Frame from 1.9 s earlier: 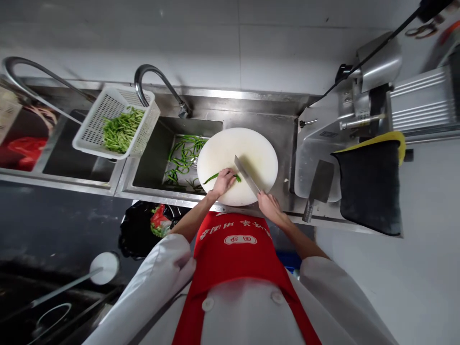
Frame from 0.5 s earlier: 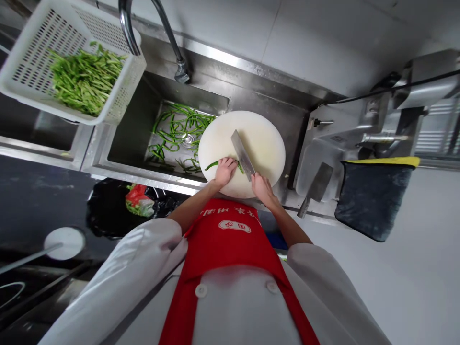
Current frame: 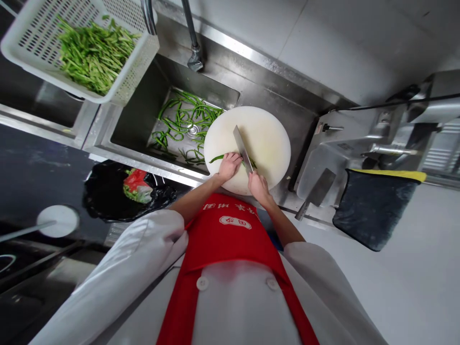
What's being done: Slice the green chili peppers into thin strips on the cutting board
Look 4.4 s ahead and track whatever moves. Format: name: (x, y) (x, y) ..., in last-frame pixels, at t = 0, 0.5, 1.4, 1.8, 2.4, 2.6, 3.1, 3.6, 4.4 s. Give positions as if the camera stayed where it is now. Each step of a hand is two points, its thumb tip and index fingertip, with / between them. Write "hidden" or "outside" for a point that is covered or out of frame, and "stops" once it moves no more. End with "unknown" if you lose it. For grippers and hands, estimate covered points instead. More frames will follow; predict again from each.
steel cleaver: (243, 150) (245, 162) (237, 154) (236, 156) (232, 152) (229, 154) (225, 150) (224, 151) (224, 155)
green chili pepper: (230, 155) (232, 158) (230, 160) (231, 160) (234, 160) (237, 162) (238, 161) (239, 162) (242, 163)
left hand: (241, 163)/(244, 163) (238, 165)/(239, 165) (234, 162)/(235, 163) (234, 163)/(236, 164) (227, 160)/(229, 160) (227, 160)/(230, 160) (222, 157)/(225, 157) (224, 160)/(227, 159) (219, 159)/(223, 158)
right hand: (252, 174)/(253, 176) (257, 187)/(259, 188) (248, 175)/(250, 176) (248, 178)/(250, 180) (244, 176)/(246, 177) (243, 175)/(245, 176) (239, 170)/(241, 170) (241, 173)/(243, 174) (240, 173)/(242, 174)

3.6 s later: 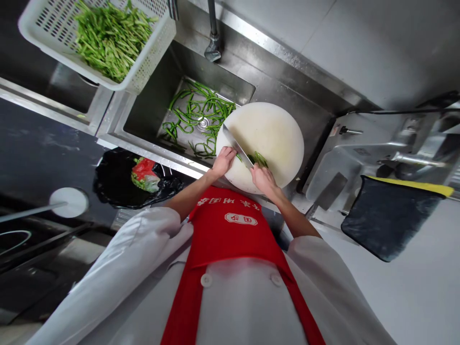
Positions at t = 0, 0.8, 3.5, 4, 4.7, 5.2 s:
steel cleaver: (238, 147) (237, 151) hidden hidden (264, 163) (262, 159)
bunch of green chili peppers: hidden hidden (216, 108) (216, 108) (212, 105) (216, 136)
left hand: (236, 156)/(239, 155) (231, 155)/(235, 154) (216, 133)/(216, 125) (221, 138)/(221, 126) (226, 114)/(227, 103) (212, 140)/(215, 134)

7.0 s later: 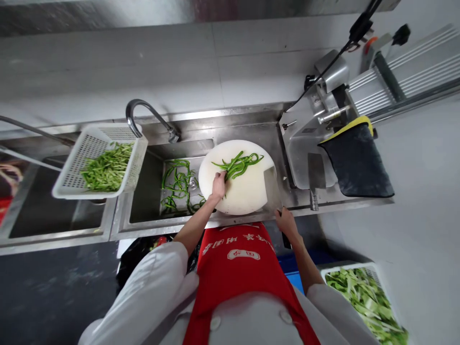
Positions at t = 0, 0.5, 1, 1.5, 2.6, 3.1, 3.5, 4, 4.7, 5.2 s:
steel cleaver: (272, 189) (272, 188) (272, 187) (257, 192) (246, 190) (260, 189) (259, 185) (238, 203) (261, 182) (257, 182)
long green chili pepper: hidden hidden (231, 177) (236, 192) (227, 198) (237, 193) (233, 192) (243, 188) (238, 188) (230, 189)
long green chili pepper: hidden hidden (225, 171) (235, 187) (225, 194) (235, 189) (231, 188) (241, 185) (235, 184) (228, 186)
left hand: (227, 180)/(228, 172) (226, 167)/(225, 166) (222, 185)/(220, 180) (229, 199)/(229, 189) unknown
right hand: (277, 210)/(278, 213) (276, 209)/(277, 211) (277, 213)/(274, 208) (264, 225)/(261, 209) (258, 225)/(254, 209) (271, 218)/(269, 202) (266, 218)/(263, 202) (256, 229)/(247, 214) (274, 212)/(271, 196) (267, 215)/(263, 198)

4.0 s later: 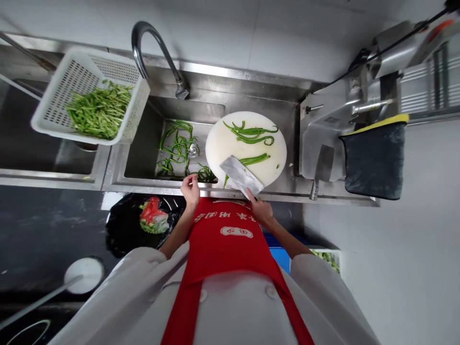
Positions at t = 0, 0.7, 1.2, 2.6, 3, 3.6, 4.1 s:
steel cleaver: (241, 176) (270, 160) (265, 159) (267, 163) (272, 166) (263, 179) (259, 176)
long green chili pepper: (249, 163) (244, 161) (237, 161) (234, 156) (228, 150) (228, 157) (226, 158)
long green chili pepper: (248, 159) (243, 157) (236, 157) (234, 151) (228, 145) stops
left hand: (194, 176)/(196, 175) (235, 173)/(235, 170) (218, 165)/(219, 164) (214, 154)/(217, 154) (243, 164)/(245, 163) (248, 173)/(250, 171) (247, 172)/(249, 172)
right hand: (255, 204)/(249, 188) (275, 191)/(276, 175) (268, 193)/(269, 176) (277, 192)/(276, 177) (281, 186)/(281, 186) (281, 197)/(284, 199) (275, 193)/(278, 195)

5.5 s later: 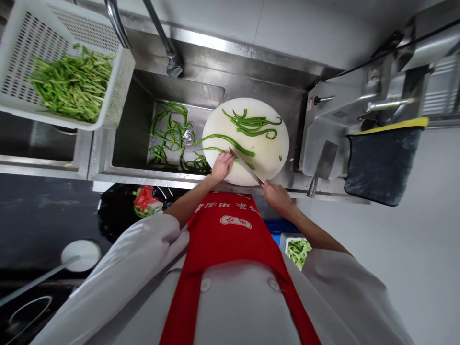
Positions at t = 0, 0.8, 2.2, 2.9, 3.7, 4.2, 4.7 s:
steel cleaver: (246, 166) (243, 162) (241, 162) (239, 164) (234, 158) (234, 161) (231, 158)
long green chili pepper: (226, 152) (224, 150) (230, 157) (230, 158) (231, 158) (231, 160) (234, 158)
left hand: (234, 161)/(237, 161) (227, 156)/(230, 155) (231, 161)/(234, 159) (227, 160)/(229, 159) (225, 158)/(228, 157) stops
right hand: (262, 185)/(266, 187) (257, 181)/(260, 183) (255, 182)/(259, 184) (253, 182)/(257, 184) (250, 178)/(254, 179) (249, 175)/(252, 177) (247, 179)/(250, 181)

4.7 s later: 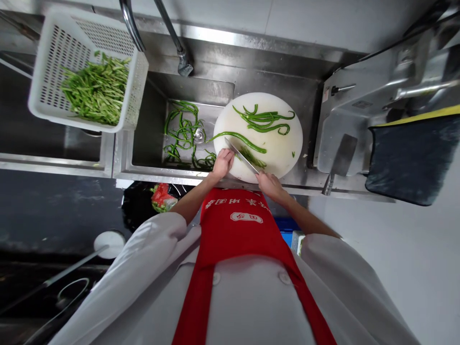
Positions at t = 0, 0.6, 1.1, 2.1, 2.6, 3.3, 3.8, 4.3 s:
steel cleaver: (241, 156) (243, 159) (239, 156) (243, 161) (234, 163) (263, 158) (256, 164) (248, 157)
long green chili pepper: (245, 156) (246, 157) (247, 157) (249, 157) (248, 156) (264, 146) (260, 151) (260, 151)
long green chili pepper: (239, 135) (239, 135) (239, 135) (239, 135) (236, 142) (233, 152) stops
right hand: (259, 177)/(262, 179) (256, 176)/(260, 178) (255, 175)/(258, 178) (257, 178)/(260, 180) (252, 180)/(255, 182) (273, 178)/(275, 181) (268, 186)/(270, 187) (261, 179)/(264, 181)

